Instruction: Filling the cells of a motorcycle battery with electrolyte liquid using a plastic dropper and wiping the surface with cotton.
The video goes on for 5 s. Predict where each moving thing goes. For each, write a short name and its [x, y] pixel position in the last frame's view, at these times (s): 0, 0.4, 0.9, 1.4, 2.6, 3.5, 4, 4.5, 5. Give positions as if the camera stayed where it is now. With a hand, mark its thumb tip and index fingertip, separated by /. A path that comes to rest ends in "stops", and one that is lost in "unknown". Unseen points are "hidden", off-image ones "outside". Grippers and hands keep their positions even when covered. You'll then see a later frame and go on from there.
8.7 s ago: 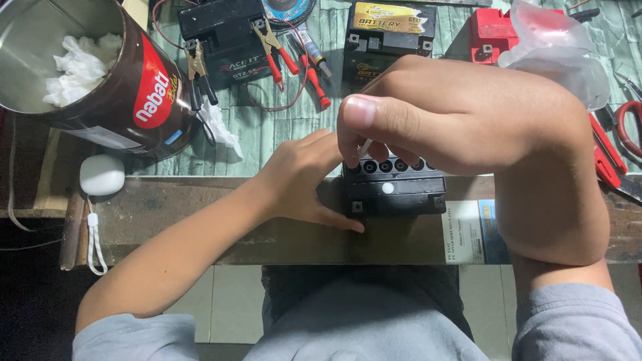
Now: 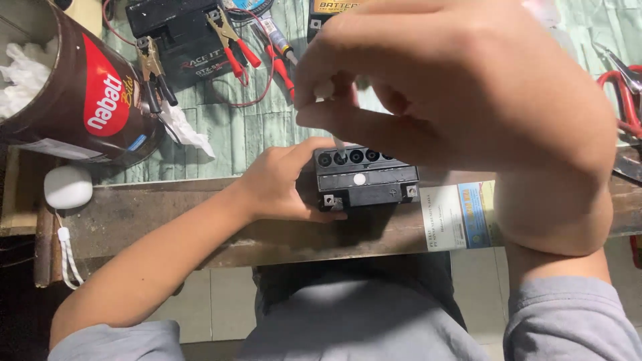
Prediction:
thin plastic syringe dropper: hidden hidden [330, 121] [352, 120] [358, 127] [352, 151] [355, 158] [347, 149] [339, 140]
left hand: [340, 218]/[339, 150] [339, 220]/[341, 147] [338, 221]/[340, 146] [339, 221]/[340, 148] [338, 222]/[340, 147] [339, 222]/[342, 149] [331, 225]/[340, 144] [339, 166]/[330, 154] [337, 163]/[331, 156]

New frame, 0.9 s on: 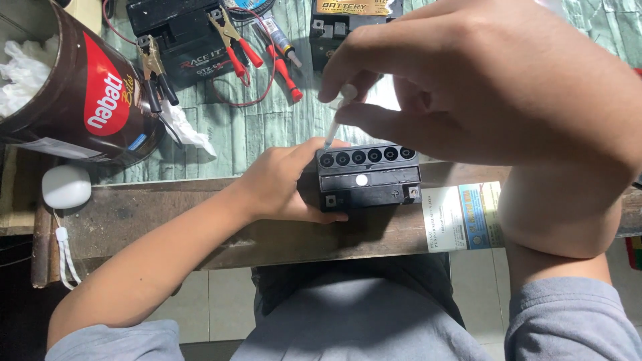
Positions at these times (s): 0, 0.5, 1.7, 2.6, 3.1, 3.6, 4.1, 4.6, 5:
thin plastic syringe dropper: [336, 120] [358, 120] [363, 127] [357, 151] [360, 158] [352, 149] [344, 140] [345, 137] [346, 129]
left hand: [340, 221]/[343, 146] [341, 221]/[343, 148] [340, 222]/[343, 147] [341, 222]/[345, 148] [334, 225]/[342, 144] [343, 166]/[334, 154] [341, 163]/[334, 156] stops
right hand: [353, 112]/[338, 98] [377, 114]/[363, 106] [386, 116]/[374, 124] [383, 151]/[390, 160] [367, 159]/[380, 171] [362, 160]/[342, 156] [358, 122]/[341, 117] [364, 102]/[332, 93] [369, 99]/[336, 89]

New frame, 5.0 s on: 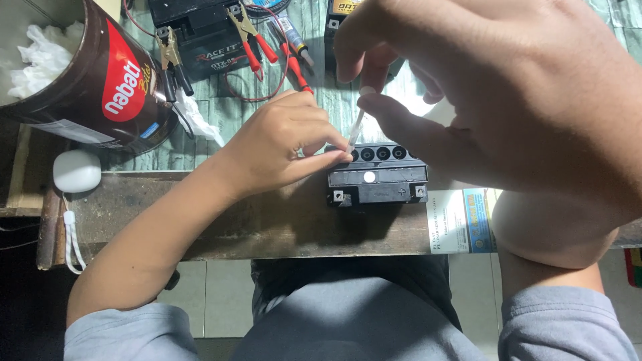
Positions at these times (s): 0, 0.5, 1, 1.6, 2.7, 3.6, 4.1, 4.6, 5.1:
thin plastic syringe dropper: [358, 122] [362, 113] [363, 107] [365, 109] [364, 112] [365, 118] [366, 119] [365, 114] [366, 112]
left hand: [349, 159]/[343, 154] [350, 158]/[342, 154] [350, 158]/[342, 154] [348, 158]/[341, 156] [347, 158]/[340, 158] [352, 201]/[340, 157] [355, 196]/[339, 155] [354, 196]/[340, 155] [357, 191]/[340, 154]
right hand: [384, 91]/[353, 80] [390, 100]/[358, 86] [385, 100]/[353, 84] [406, 101]/[372, 81] [410, 102]/[374, 75] [421, 110]/[384, 82] [420, 111]/[380, 81] [426, 115]/[387, 82] [436, 111]/[391, 71]

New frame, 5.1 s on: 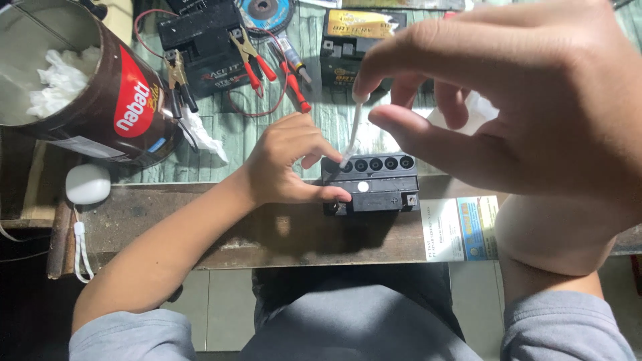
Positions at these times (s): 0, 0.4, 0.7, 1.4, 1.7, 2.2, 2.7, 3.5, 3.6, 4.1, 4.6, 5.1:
thin plastic syringe dropper: [355, 125] [351, 122] [349, 119] [347, 115] [346, 114] [347, 115] [349, 116] [348, 117] [351, 119] [357, 125] [359, 119] [352, 137]
left hand: [350, 199]/[334, 165] [349, 185]/[336, 165] [346, 170]/[334, 165] stops
right hand: [415, 125]/[373, 89] [412, 126]/[364, 88] [414, 139]/[363, 94] [410, 139]/[361, 87] [403, 141]/[356, 90] [397, 147]/[354, 93] [391, 149]/[350, 95] [384, 152]/[349, 98] [385, 154]/[350, 100] [376, 150]/[344, 94] [334, 138]/[386, 156] [334, 96]/[330, 159]

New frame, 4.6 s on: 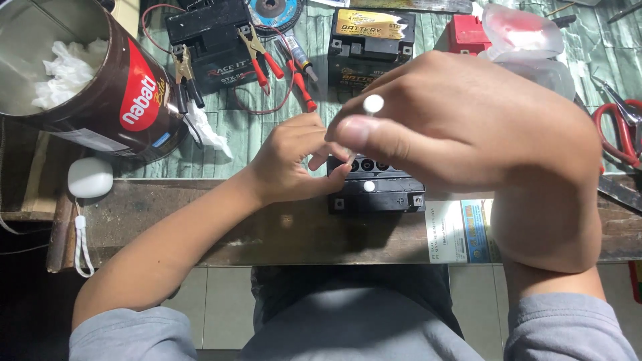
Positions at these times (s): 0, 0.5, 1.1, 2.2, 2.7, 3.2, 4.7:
thin plastic syringe dropper: [367, 118] [362, 136] [366, 140] hidden hidden outside outside
left hand: [352, 165]/[329, 167] [351, 165]/[331, 167] [357, 181]/[352, 151] [347, 232]/[365, 156] [350, 233]/[366, 158] stops
right hand: [345, 136]/[395, 156] [346, 93]/[338, 158] [351, 98]/[351, 163] unknown

